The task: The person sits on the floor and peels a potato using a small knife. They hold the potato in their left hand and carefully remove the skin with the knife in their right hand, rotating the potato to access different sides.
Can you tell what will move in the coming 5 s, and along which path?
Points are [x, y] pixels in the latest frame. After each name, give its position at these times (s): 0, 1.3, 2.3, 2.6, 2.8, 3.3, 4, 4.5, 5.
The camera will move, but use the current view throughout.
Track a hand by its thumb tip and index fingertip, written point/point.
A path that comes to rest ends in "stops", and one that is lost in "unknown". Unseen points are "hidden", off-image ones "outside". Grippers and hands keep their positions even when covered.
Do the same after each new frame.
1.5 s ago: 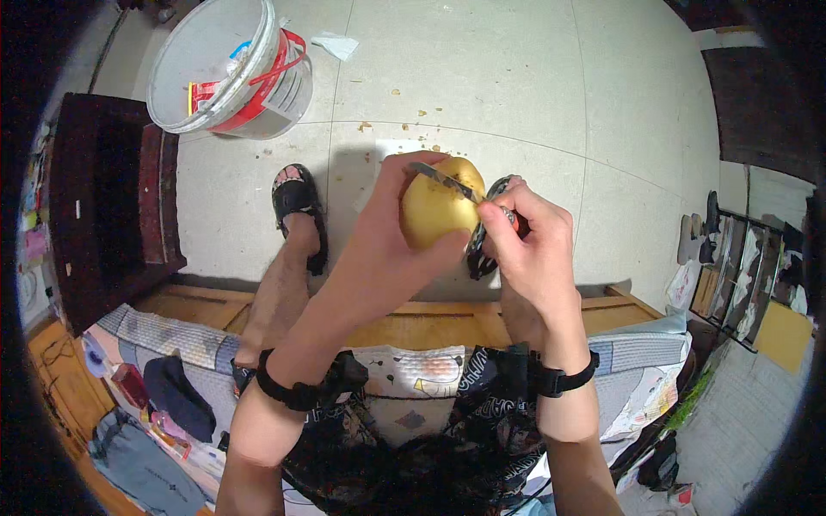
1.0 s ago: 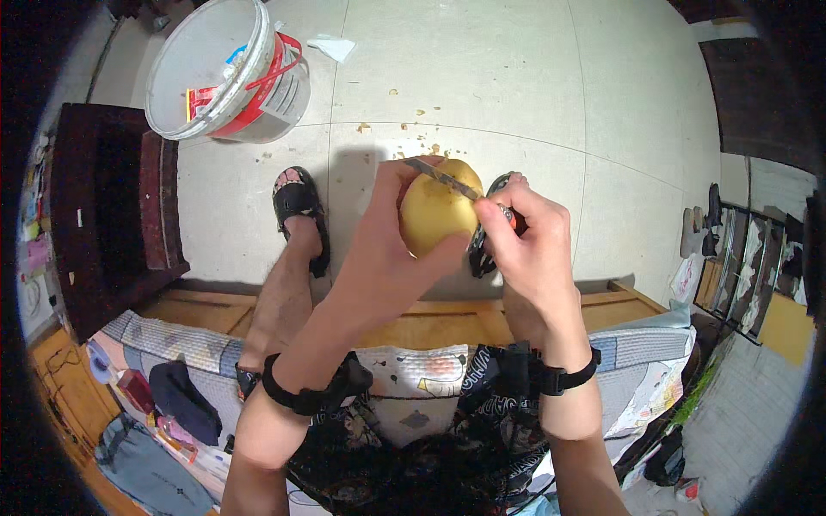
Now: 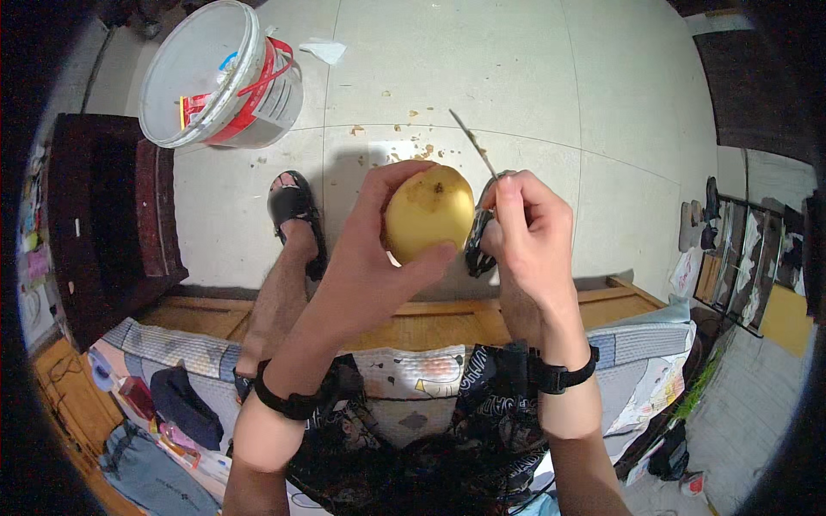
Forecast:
yellow potato: [430, 213] [426, 211] [422, 194] [414, 198] [410, 198] [417, 203] [419, 204] [426, 206] [426, 210]
small knife with orange handle: [494, 174] [493, 179] [485, 194] [451, 213] [453, 210] [443, 217] [447, 215] stops
left hand: [451, 250]/[425, 170] [447, 233]/[423, 166] [442, 205]/[414, 168] [446, 223]/[409, 157] [442, 224]/[404, 152] [444, 238]/[416, 157] [436, 237]/[413, 157] [442, 236]/[417, 161] [447, 241]/[420, 169]
right hand: [486, 186]/[487, 212] [479, 193]/[480, 205] [459, 203]/[462, 217] [442, 222]/[459, 224] [446, 224]/[467, 218] stops

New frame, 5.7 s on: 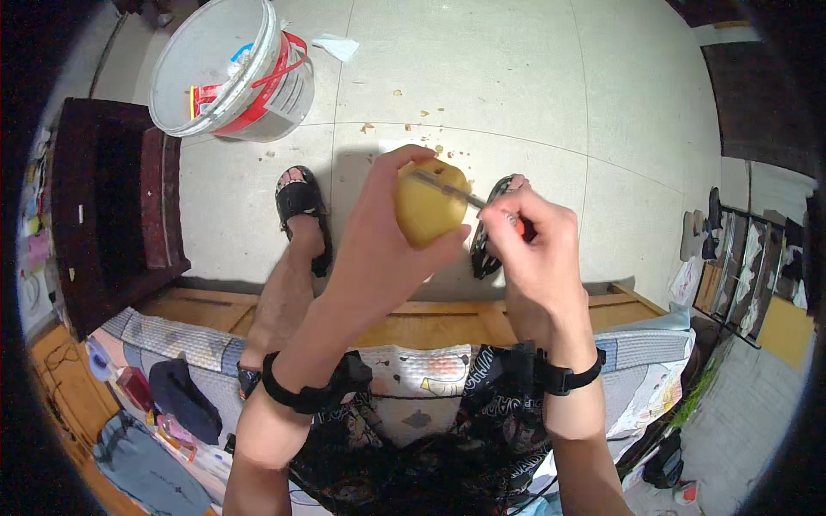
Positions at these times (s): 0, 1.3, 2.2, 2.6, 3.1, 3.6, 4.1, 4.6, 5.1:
yellow potato: [431, 204] [438, 207] [430, 205] [436, 208] [432, 206] [434, 206] [435, 206] [444, 216] [431, 210]
small knife with orange handle: [479, 204] [458, 215] [463, 205] [464, 205] [512, 167] [457, 196] [502, 161] [493, 166] [487, 166]
left hand: [458, 233]/[422, 156] [462, 238]/[428, 165] [455, 230]/[415, 161] [455, 238]/[424, 167] [453, 235]/[422, 162] [452, 233]/[424, 162] [450, 234]/[428, 160] [455, 250]/[467, 149] [440, 242]/[441, 134]
right hand: [475, 213]/[488, 219] [454, 224]/[476, 221] [459, 217]/[482, 218] [461, 215]/[481, 220] [508, 178]/[506, 197] [461, 206]/[475, 204] [507, 174]/[480, 166] [493, 182]/[499, 151] [487, 189]/[492, 171]

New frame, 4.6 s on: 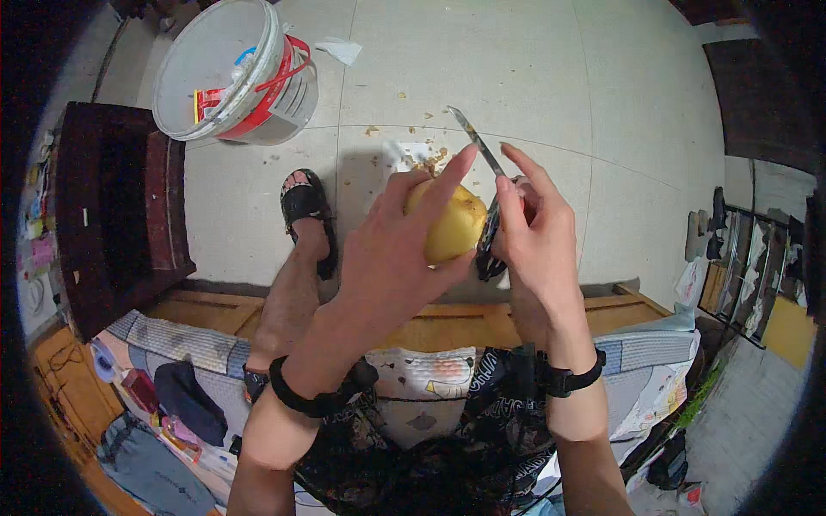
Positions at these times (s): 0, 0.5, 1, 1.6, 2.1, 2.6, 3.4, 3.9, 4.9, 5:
yellow potato: [448, 219] [435, 213] [431, 212] [435, 206] [437, 207] [436, 207] [432, 208] [427, 209] stops
small knife with orange handle: [497, 169] [491, 169] [491, 170] [460, 215] [459, 216] [458, 213] [463, 213] [471, 209] [490, 185] [485, 187]
left hand: [460, 254]/[470, 153] [444, 245]/[444, 138] [448, 245]/[415, 135] [447, 233]/[419, 159] [445, 235]/[421, 162] [446, 233]/[418, 161] [446, 234]/[416, 164] [439, 232]/[409, 166] [445, 240]/[411, 168] [446, 240]/[412, 169]
right hand: [497, 185]/[503, 154] [490, 192]/[496, 174] [493, 192]/[499, 175] [458, 227]/[469, 227] [459, 224]/[469, 232] [459, 223]/[468, 230] [465, 224]/[476, 233] [471, 220]/[485, 231] [489, 200]/[494, 220] [486, 201]/[491, 221]

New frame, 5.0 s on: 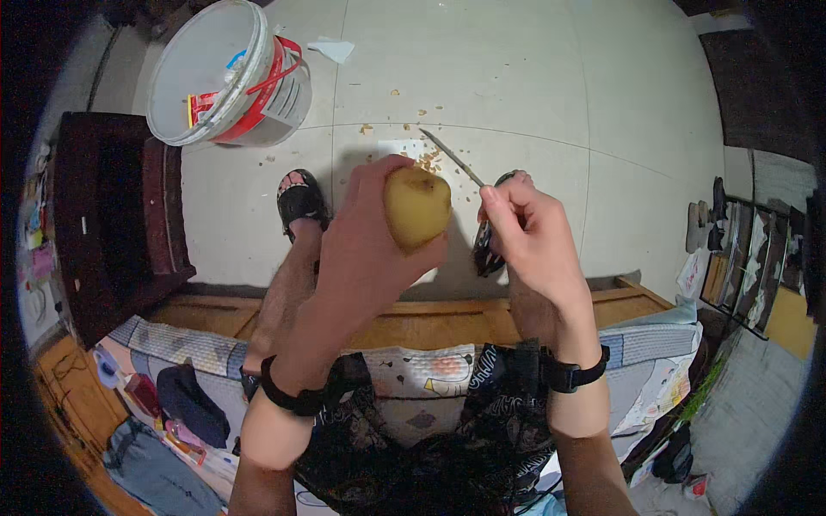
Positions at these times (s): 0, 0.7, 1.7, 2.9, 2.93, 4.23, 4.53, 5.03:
small knife with orange handle: [478, 182] [454, 206] [451, 208] [467, 195] [463, 199] [451, 204] [447, 207] [455, 199]
right hand: [478, 196]/[484, 216] [455, 220]/[467, 224] [453, 221]/[465, 226] [466, 211]/[473, 213] [464, 216]/[470, 218] [454, 219]/[466, 221] [447, 221]/[465, 227] [456, 212]/[464, 221]

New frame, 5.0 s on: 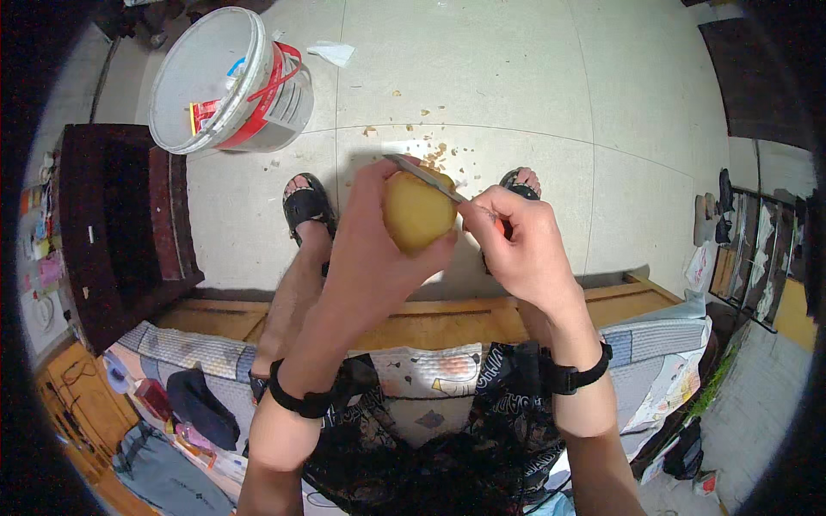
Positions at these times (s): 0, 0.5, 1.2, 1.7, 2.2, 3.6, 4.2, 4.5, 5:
yellow potato: [419, 209] [418, 205] [431, 212] [428, 207] [425, 204] [431, 208] [440, 201] [441, 206] [428, 199]
small knife with orange handle: [458, 199] [465, 182] [489, 165] [494, 165] [500, 165] [489, 175] [487, 177] [493, 182] [460, 230]
left hand: [446, 236]/[407, 172] [446, 230]/[413, 164] [450, 242]/[426, 167] [447, 236]/[420, 164] [424, 192]/[415, 143] [412, 184]/[431, 166] [437, 193]/[408, 143] [481, 254]/[427, 150] [458, 243]/[424, 148]
right hand: [459, 212]/[468, 220] [460, 204]/[471, 199] [472, 196]/[482, 179] [476, 191]/[480, 182] [480, 184]/[487, 186] [444, 238]/[498, 200] [447, 213]/[495, 195] [487, 205]/[491, 207] [455, 244]/[483, 235]

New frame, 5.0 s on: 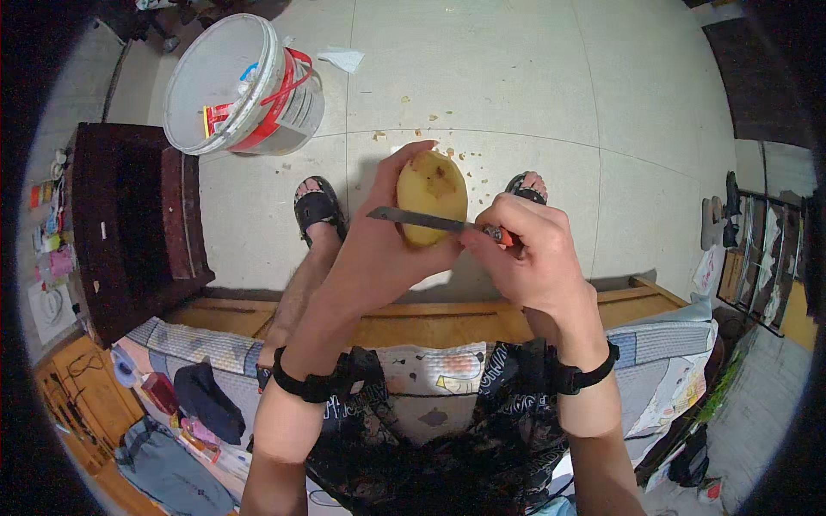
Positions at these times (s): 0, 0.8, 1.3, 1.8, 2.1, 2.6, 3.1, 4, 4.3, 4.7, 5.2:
yellow potato: [431, 199] [434, 201] [438, 202] [443, 208] [439, 211] [438, 208] [434, 204] [428, 201] [443, 214] stops
small knife with orange handle: [461, 227] [456, 218] [460, 217] [459, 218] [482, 196] [458, 221] [461, 214] [465, 209] [462, 205] [457, 228] [458, 222]
left hand: [460, 240]/[427, 150] [461, 236]/[429, 154] [467, 235]/[431, 160] [467, 245]/[437, 165] [465, 244]/[435, 164] [465, 246]/[434, 163] [462, 236]/[430, 157] [463, 233]/[426, 154] [465, 244]/[439, 164] stops
right hand: [456, 240]/[483, 232] [454, 231]/[466, 219] [458, 228]/[481, 221] [459, 229]/[485, 227] [481, 207]/[500, 220] [458, 234]/[483, 231] [461, 226]/[487, 229] [463, 221]/[489, 229] [461, 218]/[485, 228] [458, 238]/[484, 235] [456, 236]/[490, 235]

